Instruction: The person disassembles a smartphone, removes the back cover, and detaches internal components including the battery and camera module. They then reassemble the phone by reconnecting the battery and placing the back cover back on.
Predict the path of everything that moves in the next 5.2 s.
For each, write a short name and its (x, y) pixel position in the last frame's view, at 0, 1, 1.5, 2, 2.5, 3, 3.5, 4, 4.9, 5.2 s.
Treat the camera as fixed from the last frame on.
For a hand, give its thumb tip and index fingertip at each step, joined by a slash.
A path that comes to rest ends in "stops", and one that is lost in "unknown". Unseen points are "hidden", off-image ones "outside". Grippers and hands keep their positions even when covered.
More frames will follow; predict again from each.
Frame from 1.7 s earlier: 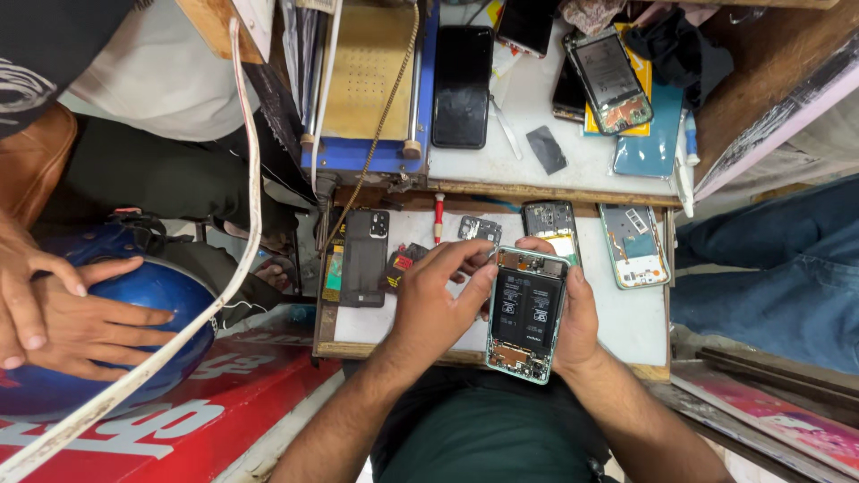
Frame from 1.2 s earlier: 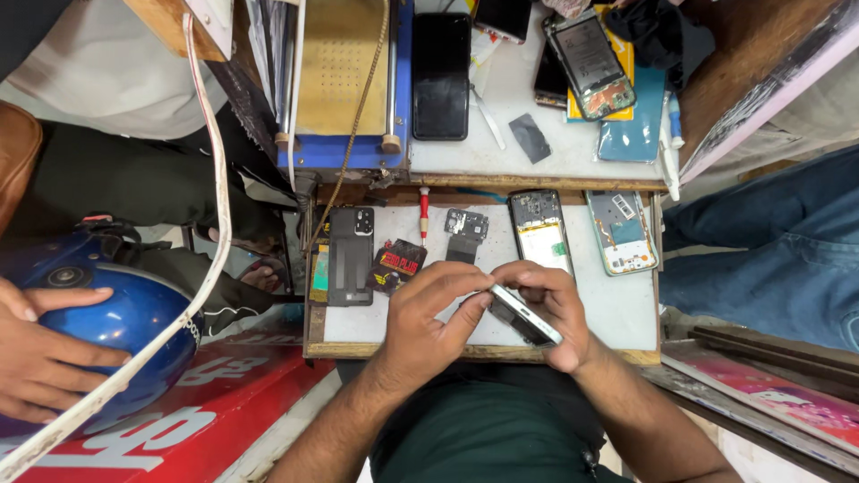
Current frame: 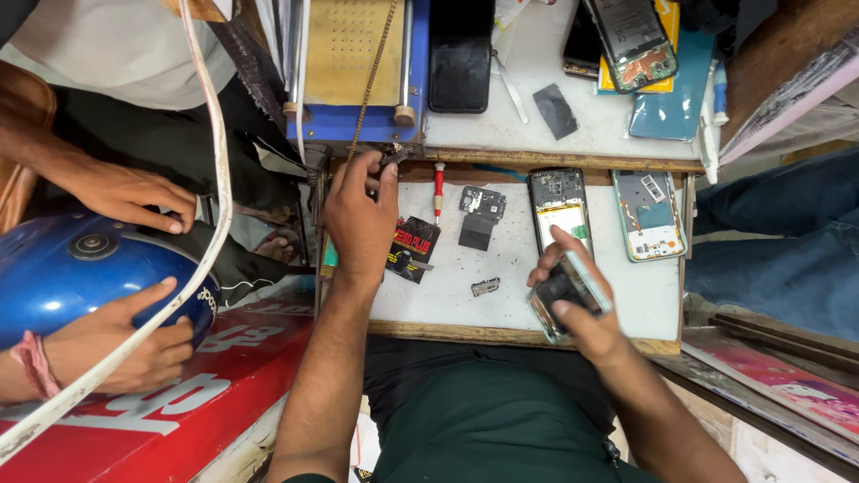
opened mint-green smartphone with exposed black battery: (569, 295) (546, 296) (548, 299) (553, 295) (557, 298) (554, 290) (527, 279) (527, 290) (507, 296) (505, 295)
left hand: (391, 169)/(378, 158) (395, 191)/(389, 185) (452, 146)/(442, 139) (521, 192)/(517, 186) (502, 174)/(497, 169) (395, 165)/(442, 155) (386, 161)/(372, 152) (443, 247)/(442, 227) (491, 297)/(490, 279) (487, 297)/(486, 277)
right hand: (556, 308)/(552, 230) (534, 307)/(522, 254) (540, 305)/(525, 258) (545, 299)/(535, 253) (547, 299)/(536, 258) (544, 295)/(536, 253) (520, 282)/(503, 245) (518, 293)/(494, 254) (481, 285)/(504, 251) (468, 287)/(499, 251)

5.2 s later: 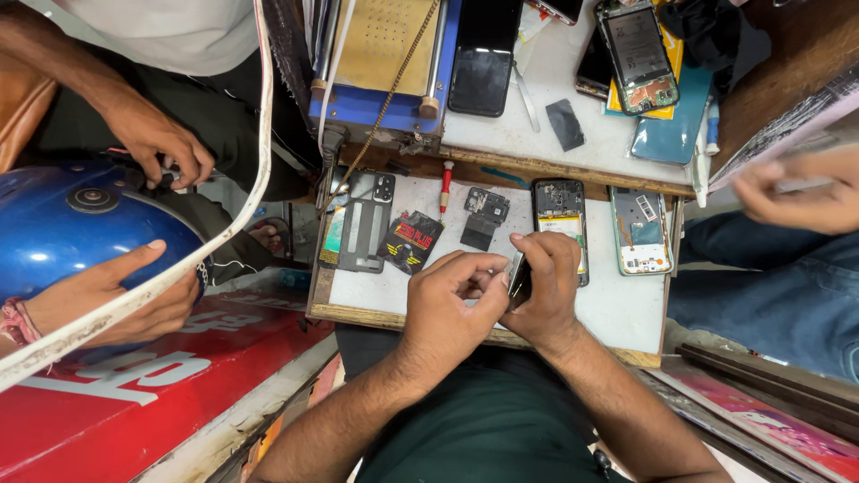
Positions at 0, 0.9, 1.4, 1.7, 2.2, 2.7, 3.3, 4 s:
opened mint-green smartphone with exposed black battery: (518, 279) (512, 273) (523, 269) (542, 281) (528, 283) (532, 286) (533, 293) (514, 306)
left hand: (502, 279)/(502, 260) (498, 280)/(498, 259) (514, 220)/(526, 191) (422, 177)/(418, 171) (389, 142)/(376, 142) (451, 255)/(452, 244) (532, 249)/(525, 224) (495, 271)/(491, 258)
right hand: (479, 273)/(518, 236) (496, 265)/(511, 234) (496, 267)/(514, 229) (534, 275)/(543, 235) (527, 275)/(532, 242) (528, 280)/(527, 248) (527, 293)/(531, 235) (506, 296)/(496, 241)

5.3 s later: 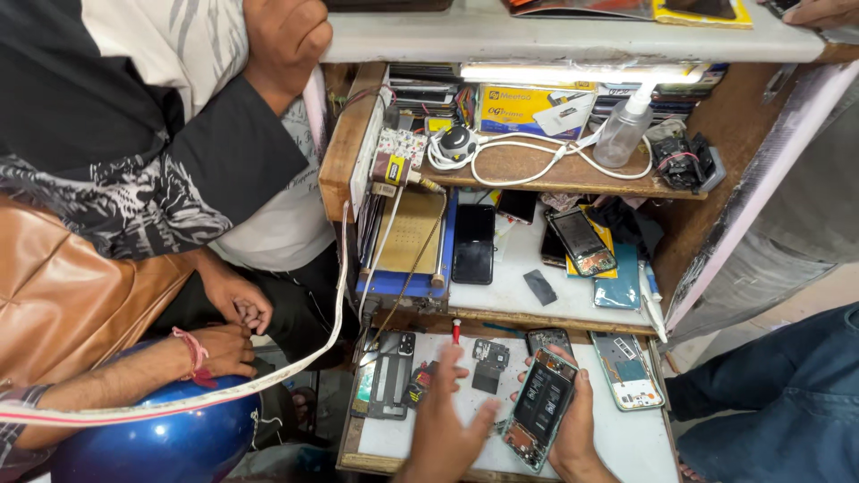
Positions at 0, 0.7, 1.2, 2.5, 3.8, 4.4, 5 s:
opened mint-green smartphone with exposed black battery: (540, 409) (546, 398) (532, 391) (535, 392) (531, 390) (545, 395) (545, 388)
left hand: (494, 408)/(453, 351) (516, 372)/(505, 372) (535, 440)/(509, 370) (539, 448)/(521, 384) (453, 308)/(449, 298) (486, 165)/(484, 165) (488, 167)/(486, 164)
right hand: (585, 368)/(548, 348) (587, 353)/(547, 335) (571, 355)/(541, 338) (547, 366)/(544, 345) (519, 393)/(511, 376) (530, 395)/(524, 380) (531, 391)/(523, 375)

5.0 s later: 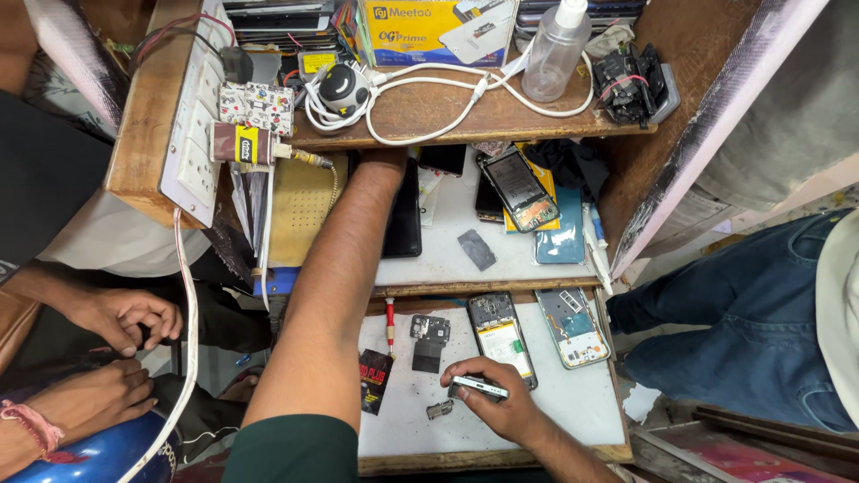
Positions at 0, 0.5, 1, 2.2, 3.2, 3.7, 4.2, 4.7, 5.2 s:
opened mint-green smartphone with exposed black battery: (478, 388) (478, 386) (470, 387) (454, 410) (450, 411) (450, 405) (454, 407) (551, 418) (827, 444)
left hand: (398, 112)/(397, 106) (419, 294)/(411, 293) (432, 405)/(424, 398) (426, 389)/(424, 374) (420, 393)/(426, 384) (420, 393)/(420, 385) (427, 395)/(433, 387) (397, 417)/(393, 408) (364, 425)/(363, 418)
right hand: (462, 392)/(452, 377) (468, 382)/(455, 364) (448, 392)/(450, 391) (440, 415)/(442, 365) (440, 409)/(439, 362) (440, 407)/(442, 358) (441, 408)/(444, 359) (541, 412)/(593, 349) outside

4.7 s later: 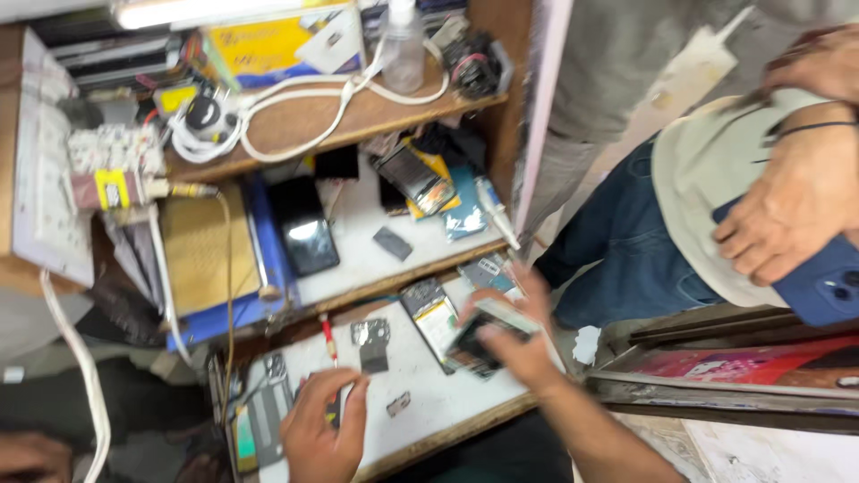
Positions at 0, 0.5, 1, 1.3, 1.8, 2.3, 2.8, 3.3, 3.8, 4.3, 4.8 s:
opened mint-green smartphone with exposed black battery: (491, 335) (681, 275) (667, 263) (638, 291) (401, 382) (406, 369) (404, 372) (404, 371) (407, 368) (427, 368) (427, 365)
left hand: (359, 385)/(353, 377) (333, 415)/(330, 409) (355, 414)/(349, 390) (353, 397)/(346, 379) (359, 366)/(359, 359) (368, 354)/(360, 349) (372, 360)/(363, 353) (374, 360)/(367, 356) (372, 354)/(370, 345) (303, 139)/(287, 124) (302, 155)/(288, 140)
right hand: (482, 334)/(508, 268) (720, 253)/(778, 208) (693, 243)/(696, 232) (622, 269)/(632, 254) (398, 392)/(388, 346) (400, 381)/(392, 331) (397, 378)/(387, 333) (399, 377)/(387, 332) (403, 375)/(393, 331) (414, 375)/(405, 335) (415, 371)/(406, 333)

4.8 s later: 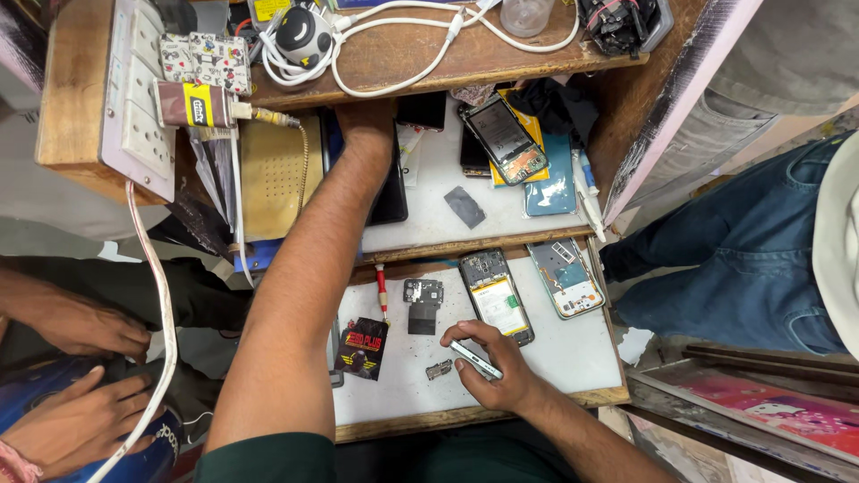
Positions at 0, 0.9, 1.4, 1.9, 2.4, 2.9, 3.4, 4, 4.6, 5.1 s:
opened mint-green smartphone with exposed black battery: (475, 360) (478, 353) (471, 359) (475, 366) (479, 356) (492, 358) (496, 366) (490, 364) (499, 373) (486, 359)
left hand: (383, 95)/(371, 76) (318, 310)/(310, 299) (316, 278)/(308, 276) (364, 273)/(355, 269) outside outside outside outside outside (424, 368)/(428, 335)
right hand: (461, 360)/(460, 322) (471, 352)/(468, 315) (464, 360)/(458, 327) (464, 366)/(458, 337) (466, 359)/(463, 329) (467, 357)/(466, 326) (464, 365)/(465, 333) (462, 366)/(464, 331) (464, 372)/(462, 337) (476, 362)/(478, 324)

